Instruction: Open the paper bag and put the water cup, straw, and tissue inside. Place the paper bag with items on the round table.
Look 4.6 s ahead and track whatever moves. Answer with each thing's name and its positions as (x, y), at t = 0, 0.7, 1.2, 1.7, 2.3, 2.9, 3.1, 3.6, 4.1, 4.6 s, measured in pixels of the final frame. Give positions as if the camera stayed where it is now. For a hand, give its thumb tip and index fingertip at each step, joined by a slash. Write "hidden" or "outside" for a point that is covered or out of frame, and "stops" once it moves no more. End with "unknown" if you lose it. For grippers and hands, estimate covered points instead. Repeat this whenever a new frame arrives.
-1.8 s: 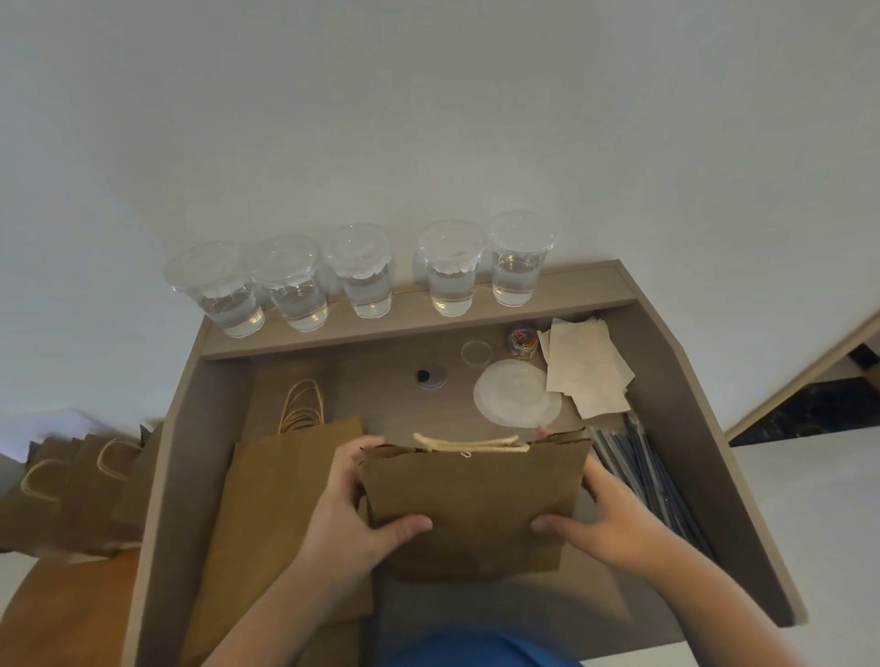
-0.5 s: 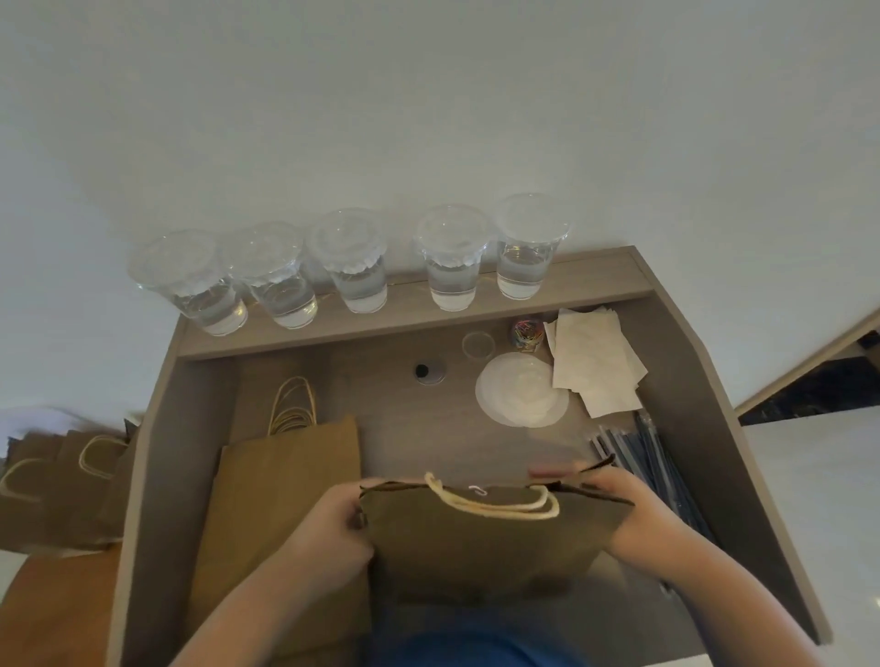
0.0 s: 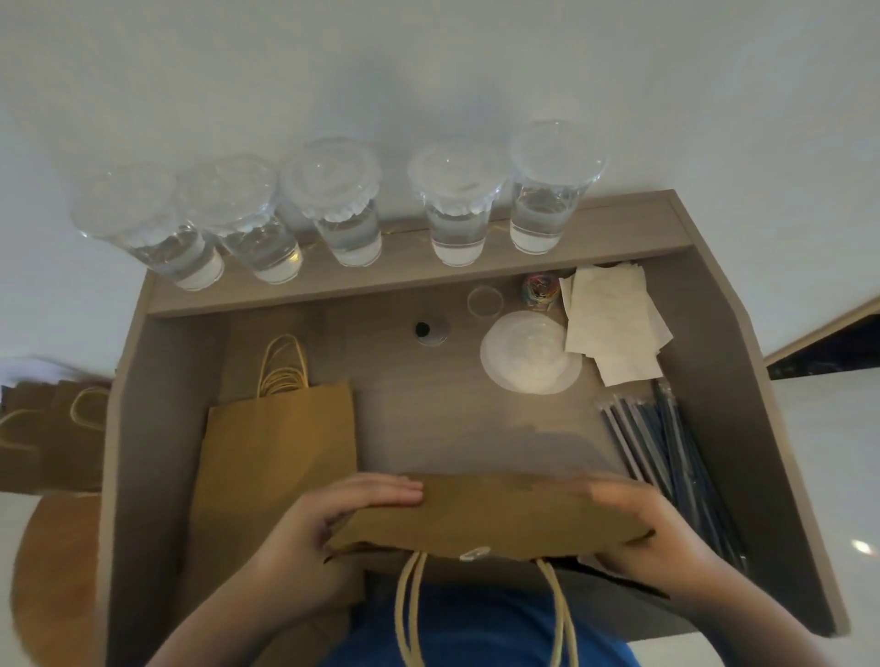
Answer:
brown paper bag: (488, 536) (486, 531) (491, 548) (462, 534) outside hidden hidden hidden outside outside
left hand: (379, 542)/(420, 505) (422, 523)/(444, 510) (407, 548)/(415, 487) (355, 463)/(379, 441) outside unknown
right hand: (552, 532)/(532, 479) (556, 492)/(524, 469) (571, 594)/(537, 504) (592, 453)/(549, 416) outside/(268, 623) unknown

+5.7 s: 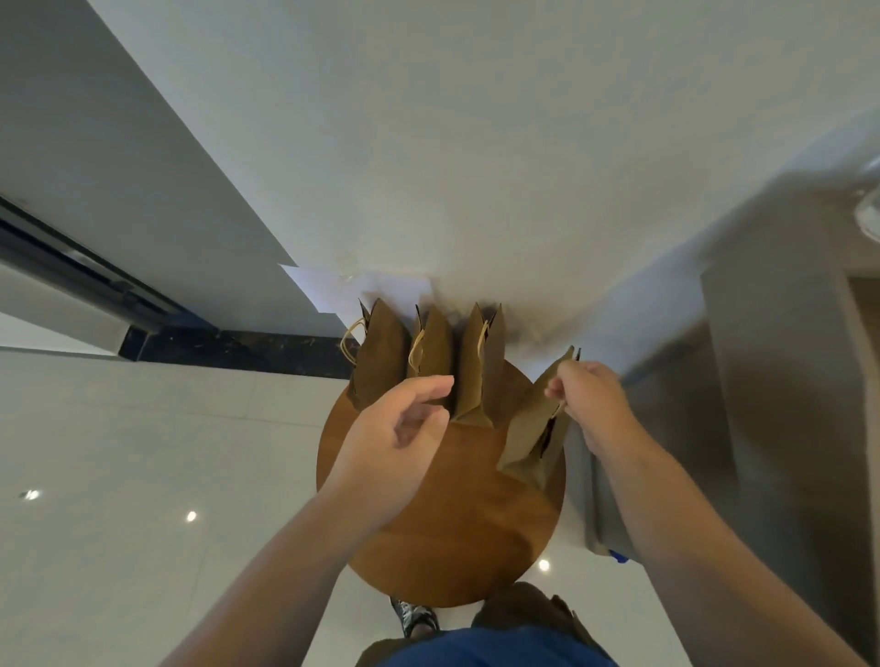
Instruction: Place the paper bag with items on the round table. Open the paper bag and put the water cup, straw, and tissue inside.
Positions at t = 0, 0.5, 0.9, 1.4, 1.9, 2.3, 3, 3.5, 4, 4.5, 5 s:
brown paper bag: (539, 429) (522, 380) (529, 378) (537, 379) (541, 383) (550, 394) (564, 444) (520, 385) (517, 383) (545, 383) (545, 383)
left hand: (443, 412)/(448, 379) (422, 433)/(423, 396) (420, 444)/(422, 409) (441, 465)/(444, 429) (442, 485)/(448, 451) (439, 474)/(444, 439) (442, 453)/(442, 415) (425, 444)/(426, 409) (424, 457)/(428, 421) (442, 458)/(431, 397) (703, 624)/(738, 561)
right hand: (559, 376)/(550, 383) (521, 349)/(517, 349) (532, 354)/(536, 342) (562, 362)/(576, 343) (559, 348)/(554, 343) (571, 348)/(575, 362) (580, 385)/(582, 382) (529, 346)/(540, 353) (535, 342)/(536, 342) (587, 361)/(594, 308) outside

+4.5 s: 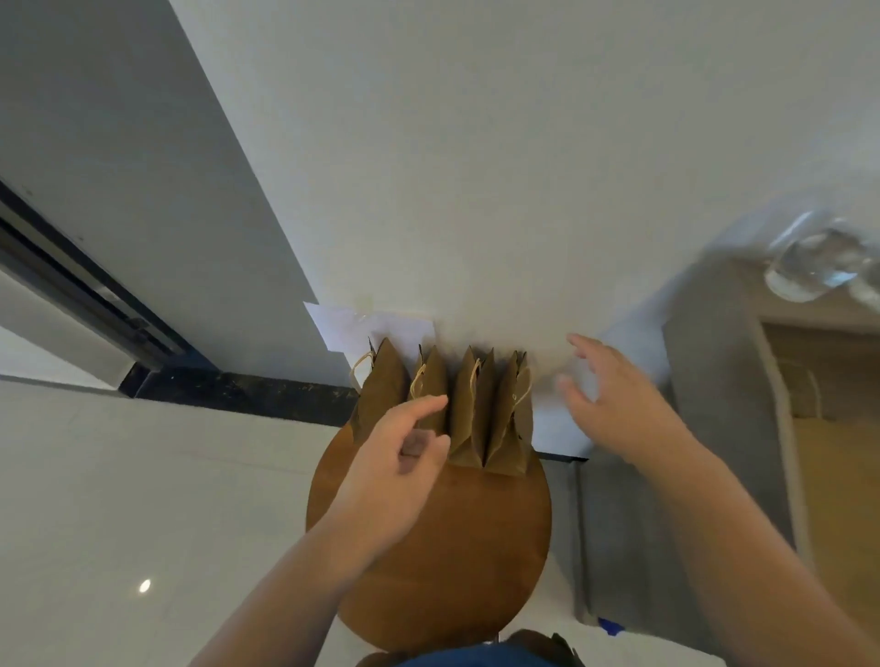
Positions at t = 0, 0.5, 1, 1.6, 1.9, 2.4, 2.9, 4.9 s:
brown paper bag: (842, 529) (842, 529) (842, 529) (852, 549) (853, 551) outside outside outside
left hand: (445, 438)/(437, 392) (654, 576)/(676, 515) outside outside outside outside outside outside
right hand: (563, 377)/(570, 338) (870, 637)/outside outside outside outside outside outside outside

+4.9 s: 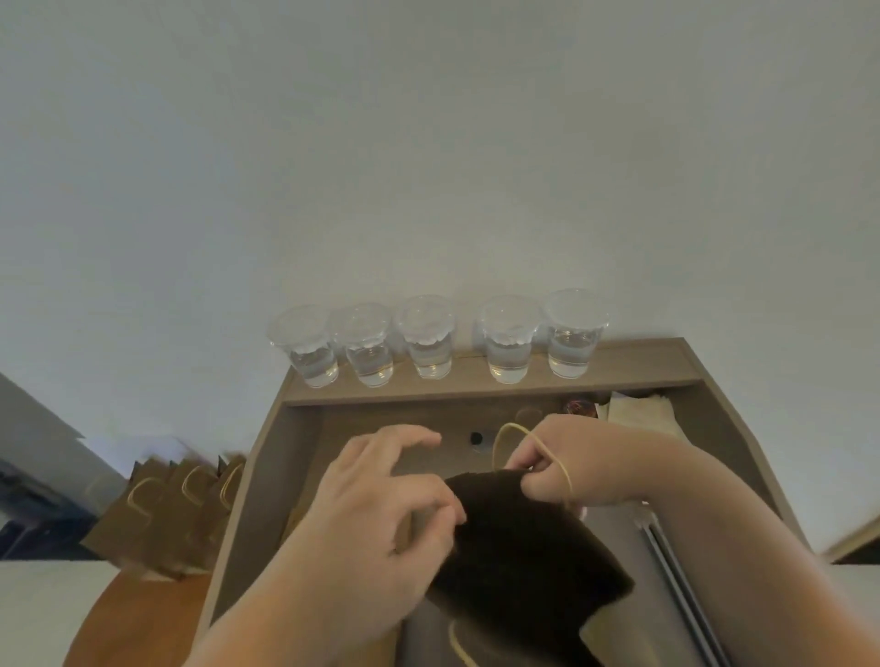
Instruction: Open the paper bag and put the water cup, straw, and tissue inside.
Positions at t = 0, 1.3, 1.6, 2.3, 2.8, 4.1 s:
brown paper bag: (516, 564) (531, 550) (536, 604) (510, 541) (494, 567) (514, 552)
lidded plastic water cup: (573, 334) (638, 292) (507, 491) (498, 540) (514, 551) (514, 551)
left hand: (454, 516)/(467, 525) (466, 550)/(508, 473) (483, 601)/(506, 480) (433, 555)/(470, 461) (429, 541)/(470, 472) (454, 584)/(454, 470)
right hand: (526, 484)/(510, 503) (631, 277)/(644, 185) (481, 541)/(481, 396) (494, 566)/(498, 486) (480, 501)/(476, 501) (767, 378)/(764, 407)

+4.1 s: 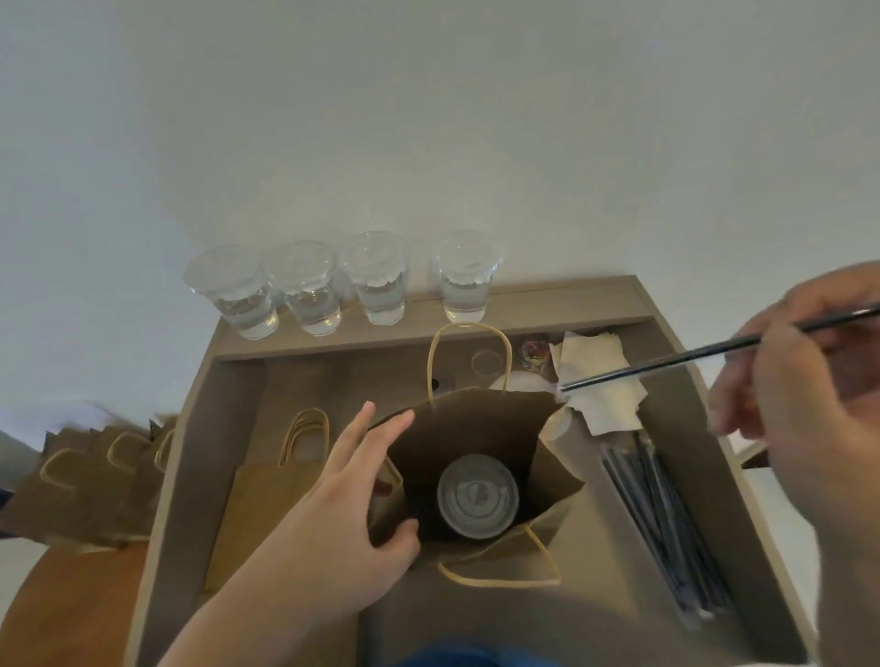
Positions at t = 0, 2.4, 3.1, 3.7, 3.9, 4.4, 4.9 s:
brown paper bag: (478, 495) (472, 482) (451, 497) (472, 488) (472, 486) (481, 477) (474, 485)
white tissue: (600, 381) hidden (437, 481) (437, 481) (437, 481) (437, 481) hidden
left hand: (418, 532)/(414, 418) (420, 538)/(415, 418) (411, 538)/(396, 419) (434, 573)/(402, 481) (437, 544)/(405, 490) (436, 514)/(423, 484) (433, 464)/(398, 403)

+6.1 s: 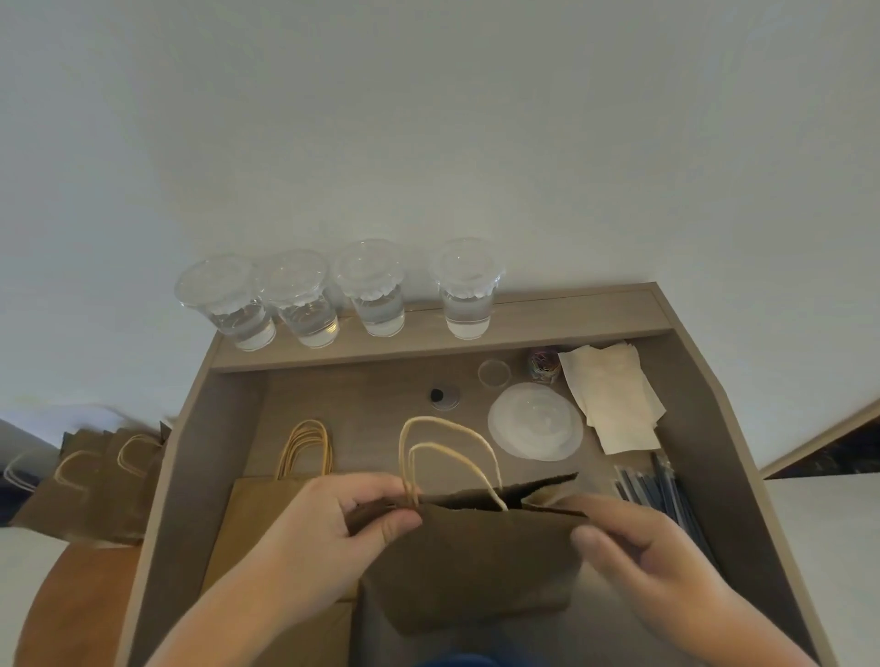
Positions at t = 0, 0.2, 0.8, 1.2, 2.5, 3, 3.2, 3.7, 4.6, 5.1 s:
brown paper bag: (474, 550) (477, 553) (487, 558) (488, 558) (481, 573) (481, 573) (481, 573) (481, 573) (481, 573) (488, 570)
green paper clip: hidden hidden hidden hidden (550, 415) (462, 508) (441, 524) (454, 554) (579, 388) hidden
left hand: (418, 517)/(432, 503) (431, 538)/(454, 506) (449, 556)/(458, 512) (423, 565)/(413, 500) (384, 500)/(413, 444) (449, 512)/(447, 507) (426, 534)/(436, 533) (436, 558)/(447, 545) (432, 605)/(400, 420) (480, 530)/(479, 495)
right hand: (571, 514)/(539, 518) (578, 521)/(561, 493) (568, 400)/(554, 391) (544, 363)/(545, 368) (555, 414)/(539, 404) (484, 517)/(466, 501) (467, 517)/(457, 499) (461, 574)/(462, 537) (593, 394)/(590, 393) (475, 511)/(489, 515)

